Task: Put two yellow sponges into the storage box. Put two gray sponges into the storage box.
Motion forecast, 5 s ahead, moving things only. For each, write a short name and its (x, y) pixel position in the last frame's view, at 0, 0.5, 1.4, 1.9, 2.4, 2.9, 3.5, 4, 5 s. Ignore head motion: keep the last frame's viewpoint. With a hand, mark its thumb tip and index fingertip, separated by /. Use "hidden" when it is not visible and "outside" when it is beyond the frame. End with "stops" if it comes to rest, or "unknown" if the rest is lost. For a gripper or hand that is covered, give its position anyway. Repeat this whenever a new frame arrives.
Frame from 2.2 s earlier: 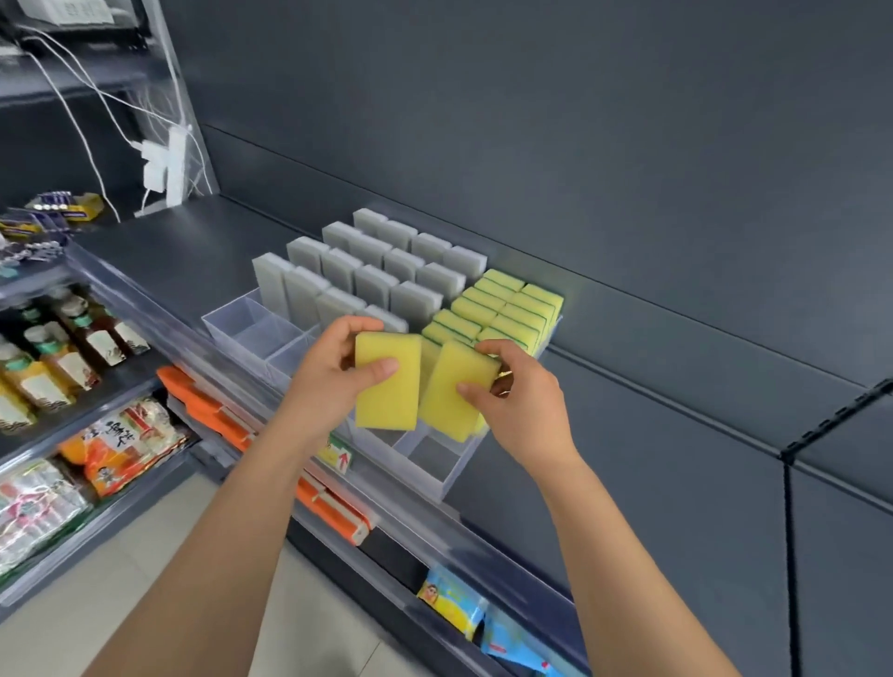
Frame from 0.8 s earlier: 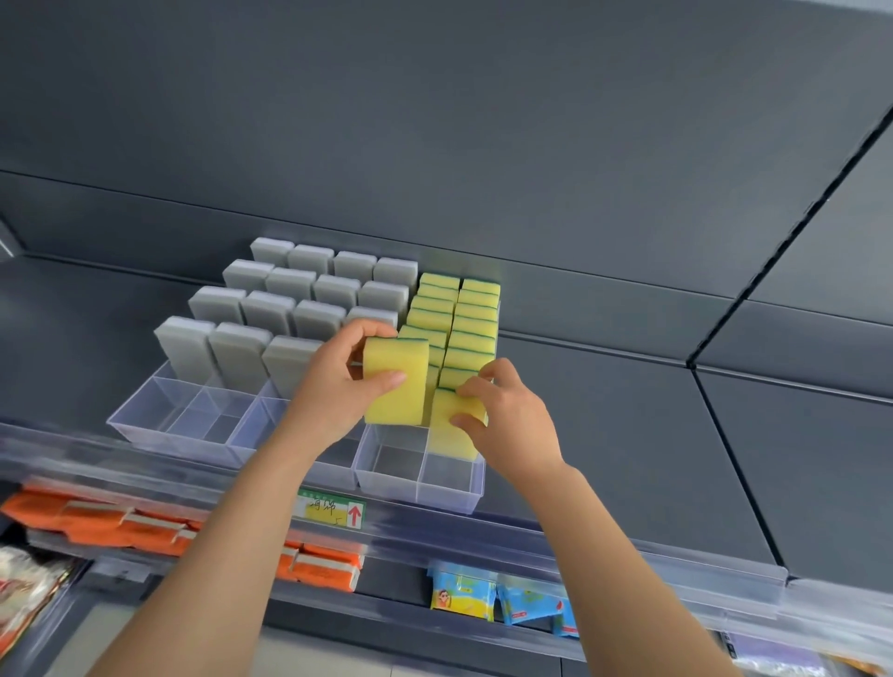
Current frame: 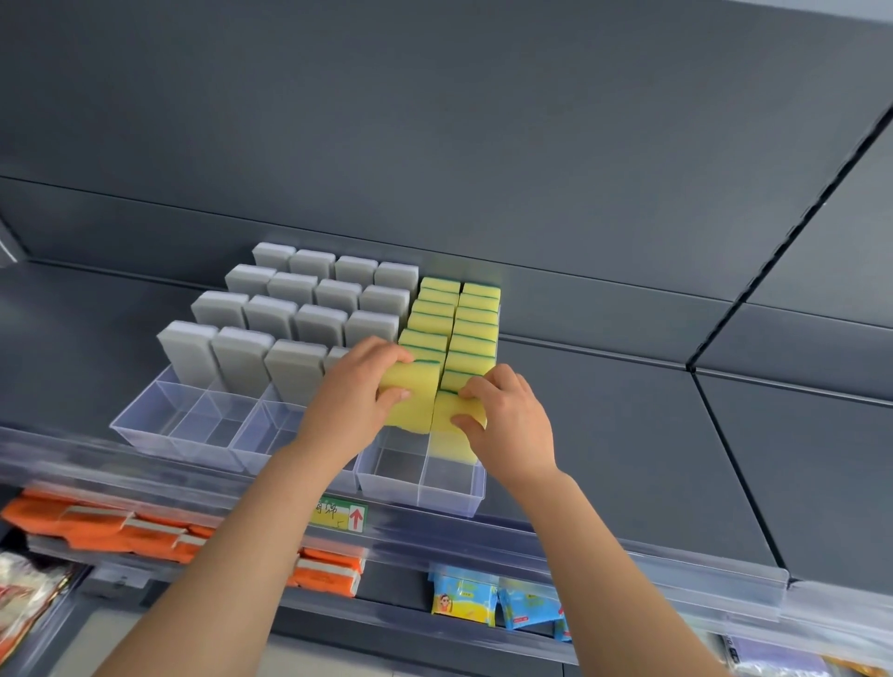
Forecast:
yellow sponge with green pad: (412, 395) (413, 416) stops
left hand: (406, 388)/(409, 358) (390, 419)/(403, 393) (614, 456)/(621, 418) outside outside outside outside outside outside
right hand: (456, 413)/(463, 393) (457, 416)/(468, 392) (697, 496)/(721, 460) outside outside outside outside outside outside

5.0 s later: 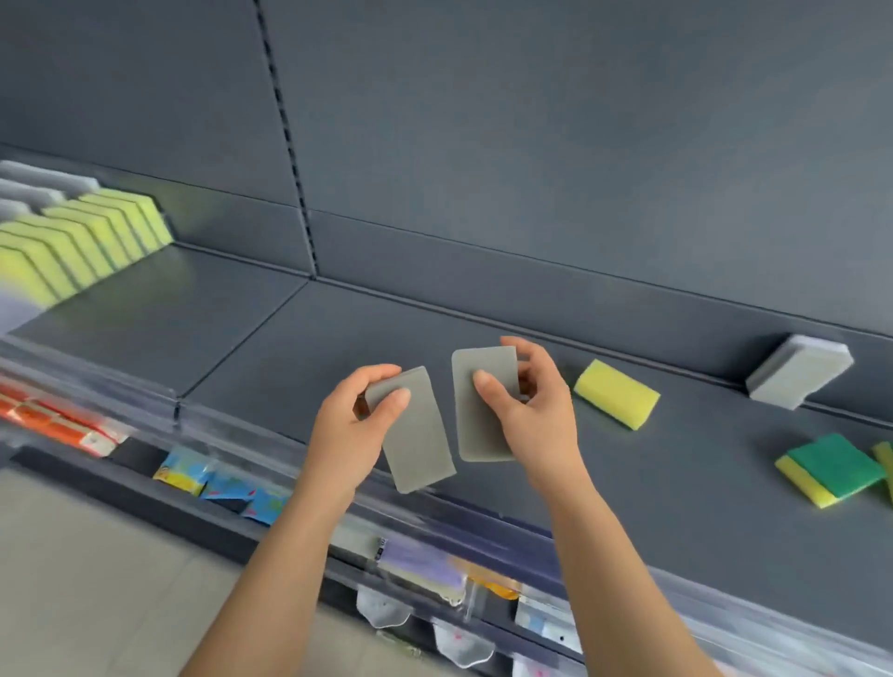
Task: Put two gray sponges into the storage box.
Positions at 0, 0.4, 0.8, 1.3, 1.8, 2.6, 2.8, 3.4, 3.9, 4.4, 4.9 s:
gray sponge: (414, 431) (127, 468) outside outside outside outside outside outside outside outside outside
gray sponge: (486, 403) (194, 423) outside outside outside outside outside outside outside stops
left hand: (404, 390)/(403, 372) (112, 424)/(101, 404) outside outside outside outside outside outside outside outside outside
right hand: (478, 373)/(497, 340) (192, 393)/(211, 356) outside outside outside outside outside outside outside outside outside

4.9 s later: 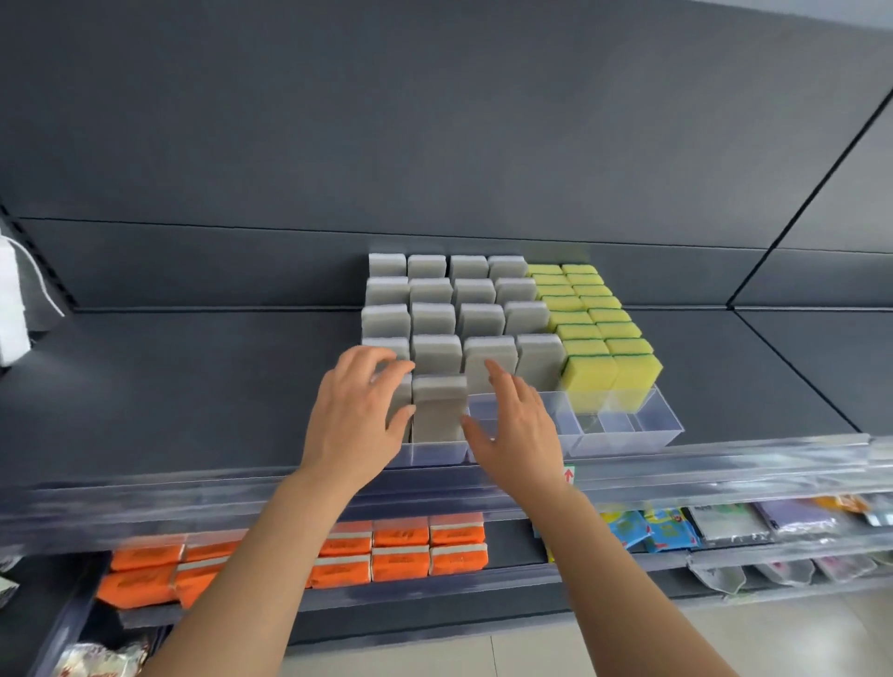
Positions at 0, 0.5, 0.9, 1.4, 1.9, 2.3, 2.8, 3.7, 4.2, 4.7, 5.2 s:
left hand: (409, 412)/(408, 369) (599, 456)/(630, 422) (819, 488)/(838, 459) outside outside outside outside outside outside outside outside
right hand: (463, 413)/(486, 359) (676, 467)/(700, 432) outside outside outside outside outside outside outside outside outside

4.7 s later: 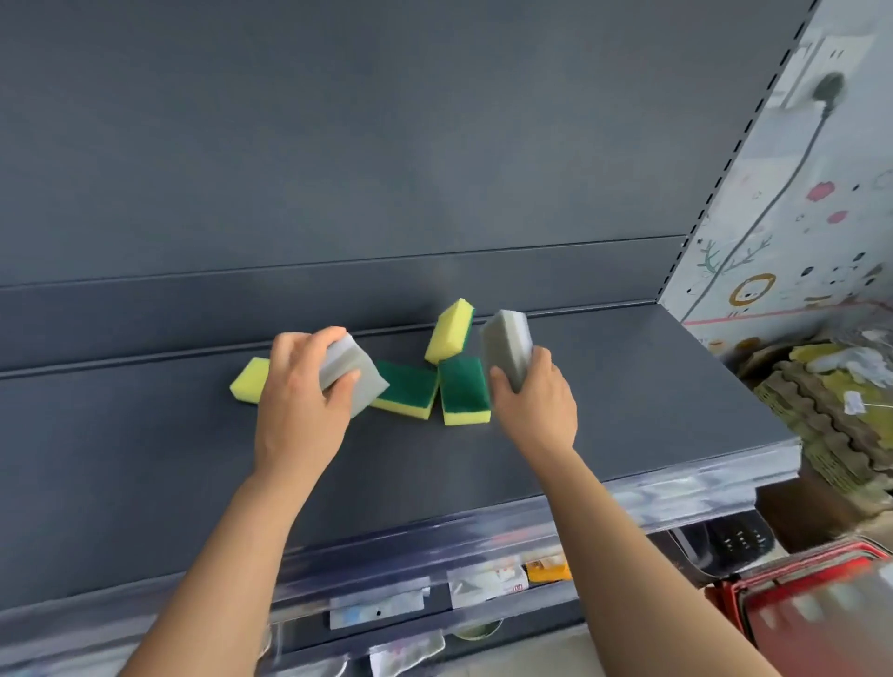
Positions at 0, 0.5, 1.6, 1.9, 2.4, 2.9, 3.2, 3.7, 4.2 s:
gray sponge: (353, 374) (172, 488) outside outside hidden hidden hidden hidden hidden
gray sponge: (507, 348) (262, 414) outside outside hidden outside outside outside outside
left hand: (347, 373)/(338, 333) (126, 460)/(118, 425) outside unknown
right hand: (500, 370)/(525, 361) (266, 439)/(290, 332) outside outside unknown

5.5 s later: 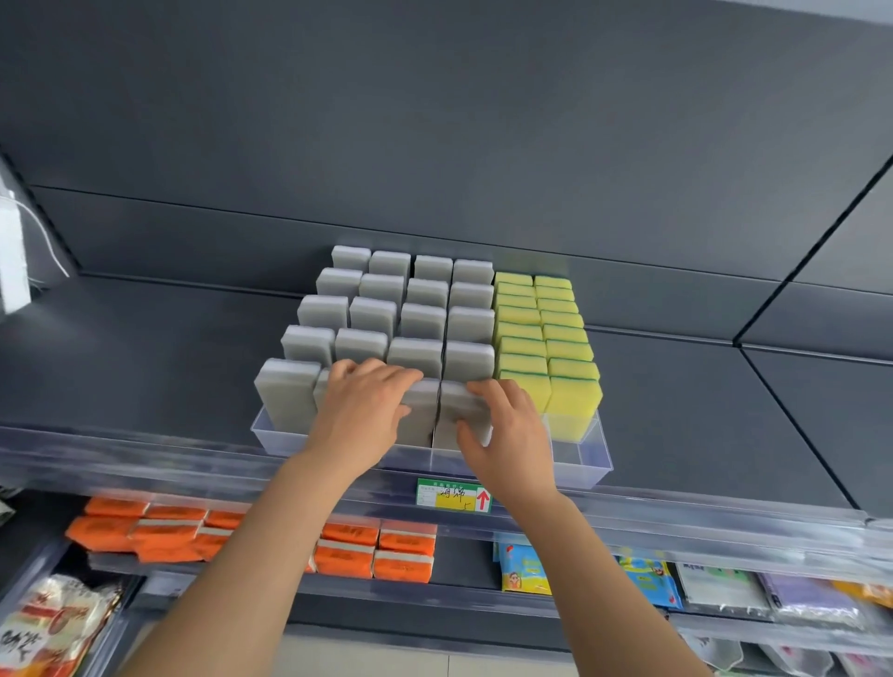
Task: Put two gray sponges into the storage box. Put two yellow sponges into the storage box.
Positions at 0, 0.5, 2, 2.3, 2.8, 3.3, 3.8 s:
gray sponge: (417, 412) (398, 401) stops
left hand: (408, 401)/(421, 368) (482, 437)/(492, 390) outside outside outside outside outside
right hand: (463, 423)/(468, 390) (541, 451)/(560, 413) outside outside outside outside outside

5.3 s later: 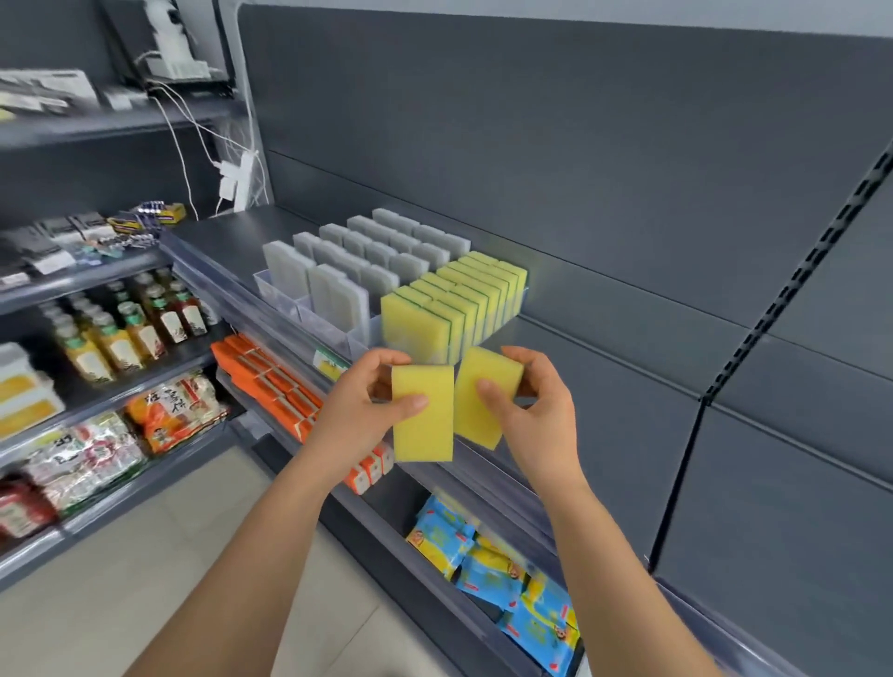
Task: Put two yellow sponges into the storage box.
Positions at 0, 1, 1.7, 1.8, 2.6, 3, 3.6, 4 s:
yellow sponge with green pad: (423, 413) (352, 282) (368, 304) (373, 307) (370, 321) (365, 316) (365, 316) hidden
yellow sponge with green pad: (484, 396) (404, 326) (411, 349) (410, 348) (408, 346) (411, 348) (411, 348) hidden
left hand: (425, 400)/(416, 363) (368, 294)/(372, 264) (381, 313)/(393, 290) (382, 317)/(395, 294) (376, 327)/(390, 311) (370, 329)/(386, 312) (465, 421)/(492, 399) (640, 601)/(681, 582)
right hand: (482, 381)/(499, 355) (408, 326)/(417, 304) (420, 347)/(431, 328) (420, 346)/(431, 328) (417, 345)/(429, 327) (414, 345)/(441, 321) (532, 503)/(588, 487) outside

